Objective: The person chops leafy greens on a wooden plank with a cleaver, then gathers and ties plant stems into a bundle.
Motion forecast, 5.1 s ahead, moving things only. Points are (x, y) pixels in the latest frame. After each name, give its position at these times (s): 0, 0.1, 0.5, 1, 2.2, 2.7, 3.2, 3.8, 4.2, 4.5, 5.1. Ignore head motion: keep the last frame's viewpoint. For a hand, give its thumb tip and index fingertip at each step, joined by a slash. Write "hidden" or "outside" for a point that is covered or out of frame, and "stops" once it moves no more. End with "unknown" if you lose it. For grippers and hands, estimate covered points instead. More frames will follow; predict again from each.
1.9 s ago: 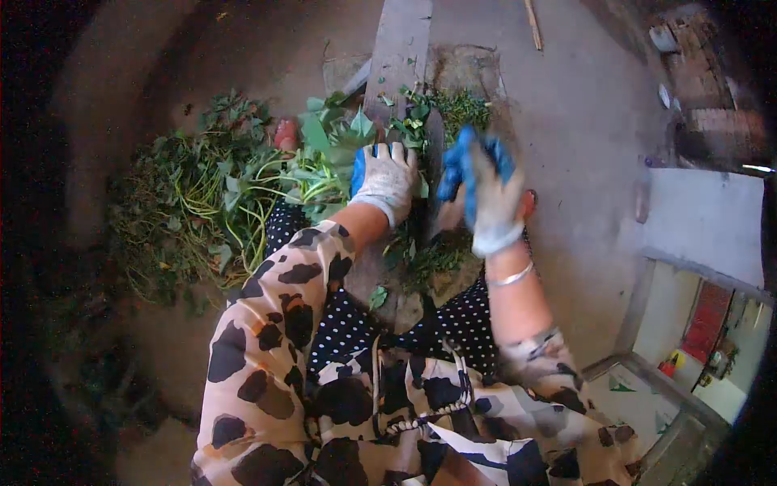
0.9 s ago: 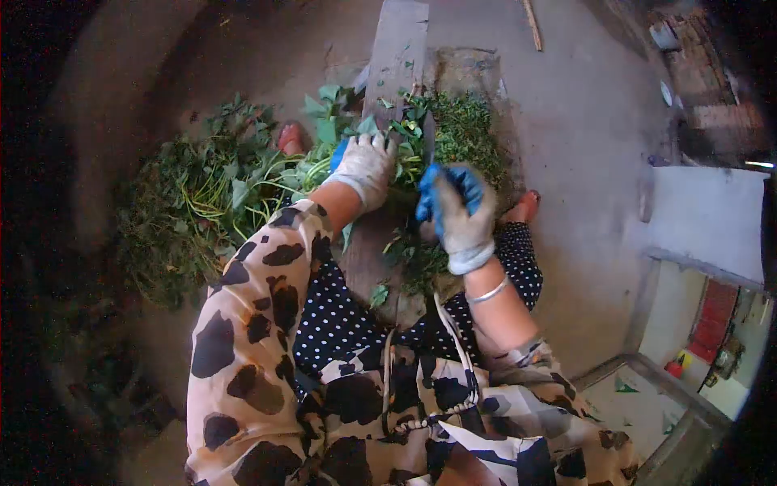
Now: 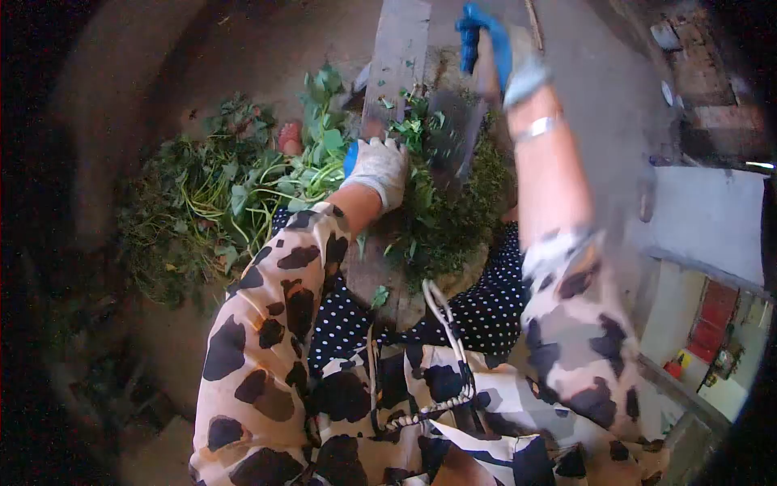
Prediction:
cleaver with wooden handle: (464, 128) (444, 190) (464, 114) (470, 124) (432, 220) (432, 220) (430, 191) (444, 179) (441, 185) (469, 122) (465, 119)
bunch of leafy vines: (334, 168) (332, 169) (337, 160) (335, 166) (337, 156) (316, 168) (328, 164) (329, 177) (331, 176) (334, 168) (333, 169)
left hand: (393, 180)/(395, 154) (392, 184)/(396, 147) (397, 182)/(399, 153) (398, 190)/(402, 154) (404, 181)/(403, 139) (373, 195)/(374, 136) (374, 183)/(378, 142) (382, 194)/(387, 162) (388, 193)/(393, 160) (391, 197)/(400, 162) (399, 196)/(401, 164)
right hand: (451, 46)/(468, 48) (481, 100)/(471, 112) outside/(468, 9) (482, 7)/(470, 18) (425, 187)/(425, 133) (417, 188)/(419, 145) (446, 138)/(449, 124) (468, 98)/(466, 97) (484, 103)/(479, 108) (479, 21)/(472, 33) (474, 19)/(471, 31)

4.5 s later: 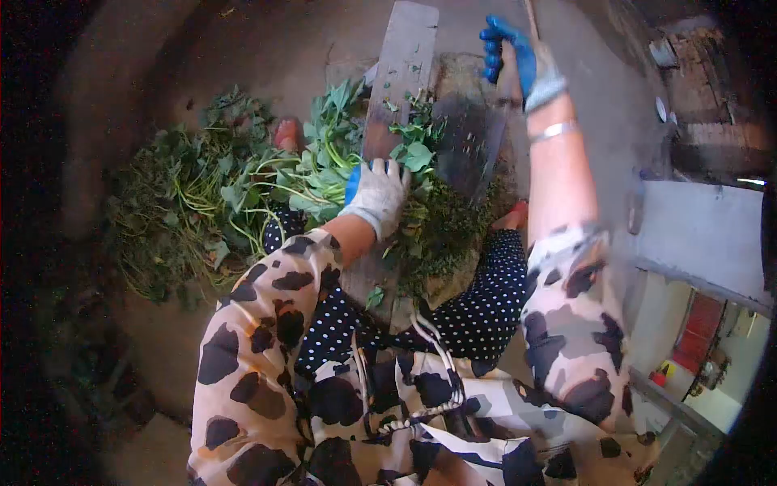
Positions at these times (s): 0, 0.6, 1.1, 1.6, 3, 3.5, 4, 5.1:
cleaver with wooden handle: (476, 136) (471, 131) (467, 144) (458, 179) (427, 181) (446, 192) (457, 164) (461, 156)
bunch of leafy vines: (334, 170) (333, 171) (336, 168) (324, 163) (319, 175) (322, 176) (324, 173) (331, 172)
left hand: (390, 202)/(400, 168) (397, 202)/(402, 169) (400, 202)/(406, 169) (382, 214)/(395, 154) (381, 183)/(379, 154) (387, 183)/(384, 152) (391, 182)/(388, 153) (396, 188)/(398, 159)
right hand: (494, 35)/(485, 47) (488, 32)/(483, 43) (475, 32)/(472, 48) (499, 82)/(490, 98) (428, 205)/(427, 207) (486, 103)/(474, 110) (476, 65)/(474, 72) (477, 66)/(476, 71)

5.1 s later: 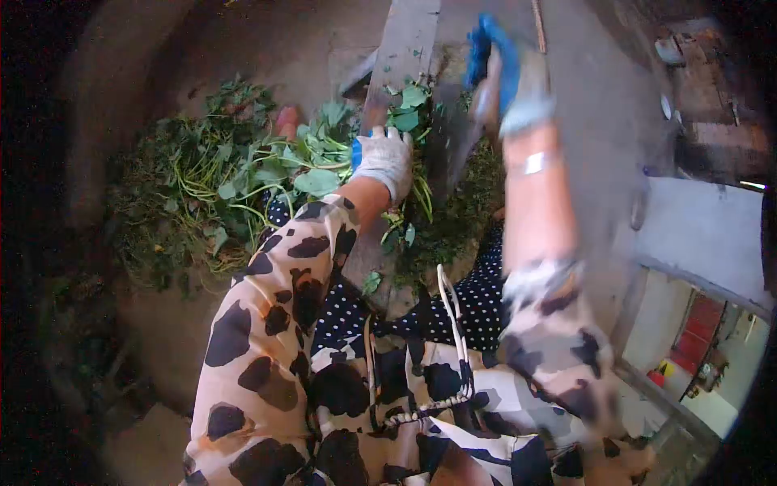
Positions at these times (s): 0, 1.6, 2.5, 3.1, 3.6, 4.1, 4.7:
cleaver with wooden handle: (463, 136) (441, 177) (468, 118) (409, 194) stops
bunch of leafy vines: (330, 153) (321, 164) (327, 160) (327, 160) (320, 159) (316, 164) (309, 178)
left hand: (396, 170)/(399, 141) (389, 176)/(394, 147) (396, 181)/(401, 155) (399, 175)/(403, 144) (402, 196)/(405, 169) (400, 176)/(401, 139) (390, 202)/(384, 151)
right hand: (479, 46)/(479, 52) (474, 92)/(463, 100) (493, 11)/(482, 25) (418, 113)/(424, 92) (371, 142)/(376, 122) (417, 177)/(411, 121) (403, 179)/(392, 140)

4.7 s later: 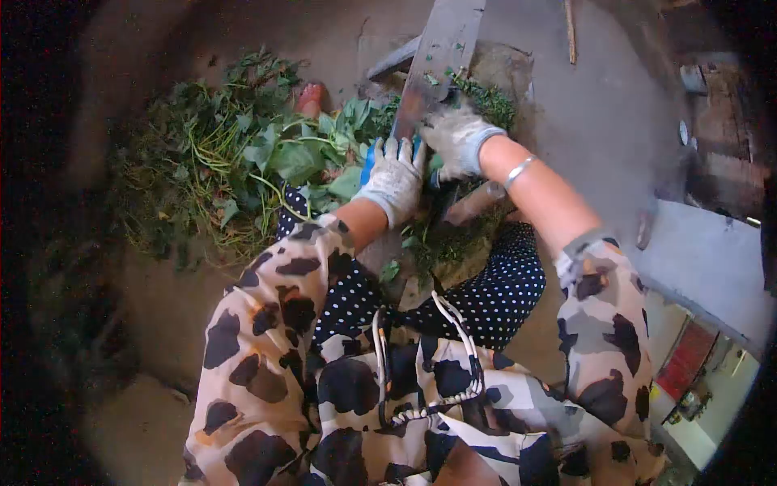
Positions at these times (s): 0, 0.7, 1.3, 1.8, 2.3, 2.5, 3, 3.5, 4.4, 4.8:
cleaver with wooden handle: (456, 204) (456, 204) (510, 139) (506, 133) (526, 124) (526, 149) (523, 131) (509, 129) (479, 169) (517, 140)
bunch of leafy vines: (338, 158) (345, 149) (348, 147) (349, 148) (349, 149) (343, 141) (346, 142) (344, 143) (345, 147) (353, 142)
left hand: (417, 192)/(417, 141) (403, 169)/(414, 131) (418, 162)/(422, 134) (423, 167)/(430, 135) (430, 163)/(437, 133) (422, 169)/(433, 128) (412, 174)/(424, 142) (415, 174)/(426, 145) (423, 170)/(430, 143) (433, 163)/(438, 134)
right hand: (435, 171)/(428, 130) (482, 151)/(488, 113) (535, 45)/(529, 53) (518, 47)/(523, 58) (561, 11)/(555, 18) (564, 51)/(549, 62) (547, 41)/(535, 53) (532, 31)/(526, 43) (519, 130)/(510, 132) (552, 39)/(539, 49)

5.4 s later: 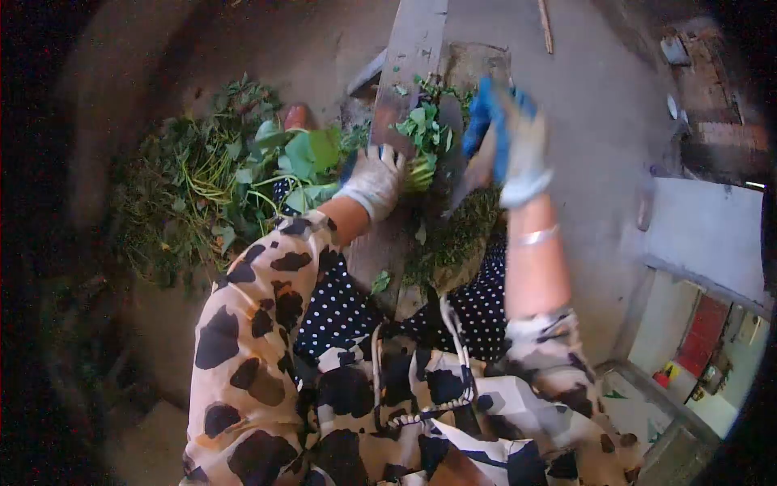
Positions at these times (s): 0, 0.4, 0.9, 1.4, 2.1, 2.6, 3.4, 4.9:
cleaver with wooden handle: (459, 170) (450, 176) (453, 172) (462, 164) (477, 138) (478, 122) (470, 148) (438, 165)
left hand: (387, 181)/(391, 157) (391, 177)/(397, 152) (395, 182)/(400, 153) (402, 176)/(406, 151) (405, 175)/(407, 154) (404, 178)/(407, 155) (413, 174)/(412, 142) (389, 178)/(391, 155)
right hand: (482, 92)/(479, 99) (496, 100)/(486, 110) (495, 82)/(488, 98) (508, 65)/(498, 78) (504, 43)/(495, 58) (482, 36)/(480, 35) (507, 41)/(493, 57) (452, 153)/(452, 154)

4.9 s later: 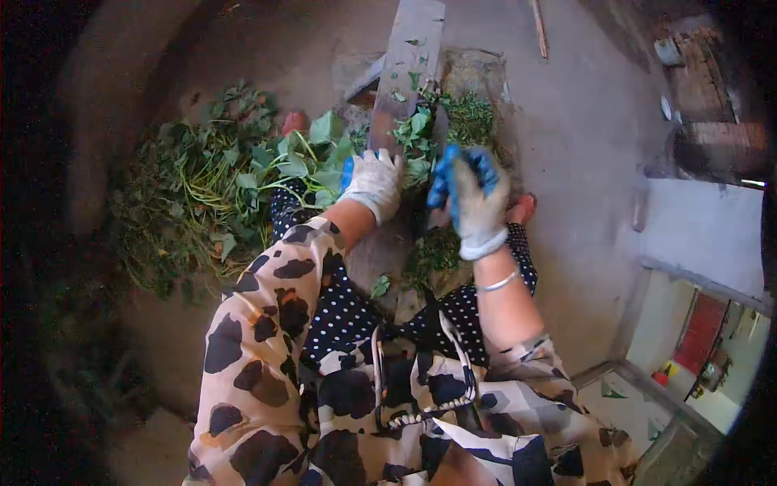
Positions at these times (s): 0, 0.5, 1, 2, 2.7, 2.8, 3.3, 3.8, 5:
cleaver with wooden handle: (437, 170) (439, 171) (446, 181) (441, 172) (482, 116) (477, 121) (434, 182) (460, 145) (475, 178)
bunch of leafy vines: (323, 168) (325, 167) (327, 165) (229, 16) (336, 152) (336, 152) (339, 153) (341, 157) (369, 177)
left hand: (388, 184)/(389, 161) (394, 188)/(395, 161) (397, 179)/(398, 158) outside (407, 169)/(406, 153) (405, 168)/(404, 151) (407, 175)/(409, 147) (411, 173)/(409, 144) (217, 270)/(213, 268)
right hand: (450, 158)/(450, 159) (455, 147)/(447, 154) (479, 108)/(470, 116) (466, 154)/(463, 160) outside/(490, 15) (490, 11)/(484, 28) (468, 135)/(466, 134) (502, 50)/(499, 52) (553, 57)/(532, 77)

